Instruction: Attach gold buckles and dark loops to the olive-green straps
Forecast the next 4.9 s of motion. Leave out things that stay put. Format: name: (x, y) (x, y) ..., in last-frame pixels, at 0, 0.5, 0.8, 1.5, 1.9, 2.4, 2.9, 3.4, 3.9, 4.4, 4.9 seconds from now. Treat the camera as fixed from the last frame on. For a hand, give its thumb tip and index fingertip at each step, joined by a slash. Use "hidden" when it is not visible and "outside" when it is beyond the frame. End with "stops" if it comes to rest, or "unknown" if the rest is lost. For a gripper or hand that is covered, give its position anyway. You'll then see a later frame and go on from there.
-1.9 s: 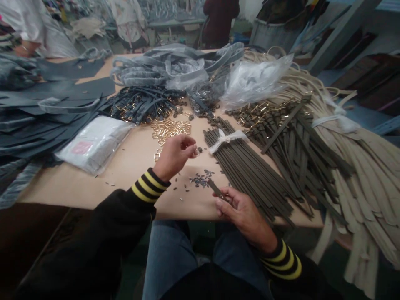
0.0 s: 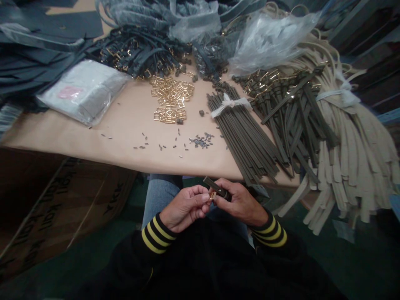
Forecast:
olive-green strap: (220, 190) (220, 192) (217, 199) (217, 208) (211, 203) (208, 203) (209, 203) (204, 198) (208, 210) stops
gold buckle: (212, 196) (209, 196) (207, 195) (212, 205) (209, 197) (208, 201) (208, 200) (208, 202) (212, 208) (211, 210) (208, 207)
left hand: (212, 197)/(208, 197) (211, 193)/(205, 194) (207, 192)/(202, 192) (213, 198)/(213, 197) (211, 195)/(206, 196) (202, 191)/(201, 196) (207, 198)/(203, 196) (206, 199)/(206, 198) (209, 207)/(211, 207) (206, 211)/(204, 211) (206, 208)/(206, 209)
right hand: (213, 197)/(212, 197) (212, 196)/(214, 202) (220, 201)/(222, 208) (215, 204)/(215, 208) (210, 200)/(214, 202) (209, 201)/(213, 205) (210, 206)/(210, 206) (207, 202)/(210, 202) (211, 208)/(211, 208) (206, 212)/(209, 211) (210, 209)/(208, 210)

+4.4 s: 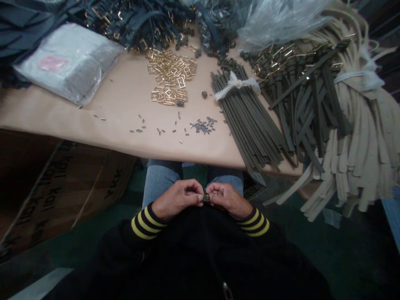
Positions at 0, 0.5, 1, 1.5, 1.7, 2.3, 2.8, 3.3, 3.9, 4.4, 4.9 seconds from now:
olive-green strap: (206, 198) (206, 196) (208, 196) (214, 199) (215, 200) (215, 198) (211, 196) (205, 172) (221, 147) (248, 151) (249, 156)
gold buckle: (210, 196) (207, 193) (208, 195) (205, 199) (204, 199) (207, 198) (203, 193) (195, 173) (188, 164) (197, 173) (202, 178)
small dark loop: (204, 94) (204, 94) (204, 94) (204, 94) (204, 94) (204, 94) (204, 94) (204, 94) (201, 95) (214, 170) (210, 176)
left hand: (205, 197)/(203, 197) (205, 194)/(205, 195) (210, 196)/(204, 191) (210, 206)/(201, 196) (212, 206)/(201, 196) (209, 196)/(200, 192) (210, 195)/(201, 191) (203, 171)/(199, 178) (192, 159)/(190, 167) (201, 170)/(199, 177) (205, 176)/(202, 183)
right hand: (205, 198)/(208, 197) (208, 195)/(207, 196) (210, 198)/(205, 197) (208, 205)/(209, 201) (210, 206)/(211, 204) (213, 199)/(214, 201) (213, 197)/(212, 199) (208, 175)/(201, 174) (205, 95)/(198, 97) (219, 170)/(211, 169) (217, 177)/(207, 175)

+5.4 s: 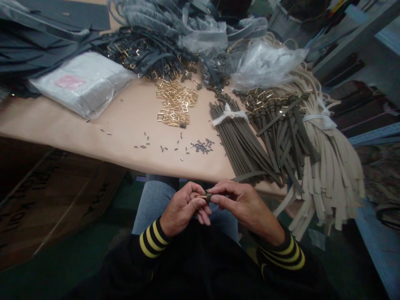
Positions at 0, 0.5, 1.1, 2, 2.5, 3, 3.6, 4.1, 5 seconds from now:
olive-green strap: (244, 177) (243, 179) (249, 185) (225, 207) (219, 212) (215, 202) (235, 169) (273, 140) hidden
gold buckle: (203, 197) (201, 197) (196, 197) (198, 205) (198, 207) (205, 198) (222, 165) hidden hidden
small dark loop: (209, 197) (209, 194) (208, 198) (211, 207) (210, 211) (211, 201) (227, 167) hidden hidden
left hand: (208, 198)/(202, 196) (211, 200)/(204, 196) (205, 195)/(200, 200) (209, 207)/(204, 207) (210, 211)/(205, 211) (209, 196)/(207, 205) (215, 170)/(214, 167) (203, 148)/(204, 150) (241, 135)/(240, 137)
right hand: (211, 199)/(206, 197) (209, 199)/(211, 200) (211, 202)/(207, 198) (215, 210)/(214, 208) (214, 213)/(215, 221) (217, 205)/(217, 213) (237, 170)/(240, 180) (264, 114)/(264, 115) (300, 126)/(301, 131)

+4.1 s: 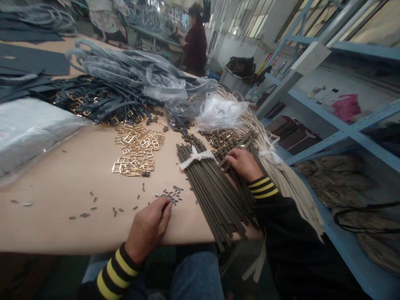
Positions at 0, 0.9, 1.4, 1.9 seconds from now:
left hand: (170, 206)/(172, 206) (207, 192)/(207, 190) unknown
right hand: (228, 156)/(228, 156) (259, 166)/(261, 169) (240, 154)/(244, 158) (232, 156)/(240, 146)

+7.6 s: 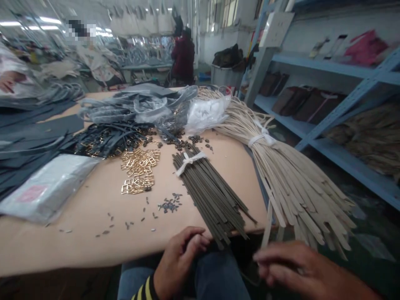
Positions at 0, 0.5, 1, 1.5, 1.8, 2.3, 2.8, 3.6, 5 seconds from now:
olive-green strap: hidden (226, 187) (202, 279) (202, 299) outside (187, 288) (184, 281) outside (178, 240)
left hand: (202, 239)/(208, 237) (176, 246)/(185, 244) (157, 237)/(165, 244) (171, 266)/(169, 278) (176, 275)/(175, 293) (180, 288)/(186, 285) outside (168, 264)/(168, 273) (144, 198)/(149, 197)
right hand: (259, 248)/(247, 239) (213, 169)/(213, 171) (216, 292)/outside outside outside/(187, 299) (184, 295)/(191, 290) (182, 283)/(189, 278) (173, 294)/(178, 284) (172, 242)/(182, 249)

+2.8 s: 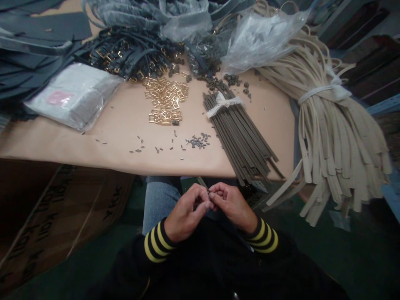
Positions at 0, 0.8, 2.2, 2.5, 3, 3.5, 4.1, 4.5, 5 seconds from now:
small dark loop: (176, 122) (176, 122) (174, 121) (175, 119) (197, 167) (203, 177) (206, 171) hidden hidden
olive-green strap: (209, 193) (214, 209) (207, 165) (206, 164) (212, 170) (214, 181) (212, 171) (230, 140) hidden
heap of small dark loops: (231, 81) (231, 81) (231, 81) (231, 81) (231, 81) (231, 81) (231, 81) (231, 81) (245, 72)
left hand: (209, 203)/(208, 210) (194, 181)/(192, 188) (172, 125)/(176, 126) (173, 122)/(177, 125) (204, 164)/(201, 170) (205, 179)/(210, 174) (211, 166)/(204, 176) (220, 121)/(213, 135) (249, 83)/(245, 86)
right hand: (207, 194)/(210, 194) (200, 199)/(201, 196) (204, 164)/(209, 173) (204, 163)/(208, 172) (214, 172)/(214, 179) (219, 182)/(221, 188) (206, 173)/(203, 170) (229, 143)/(228, 151) unknown

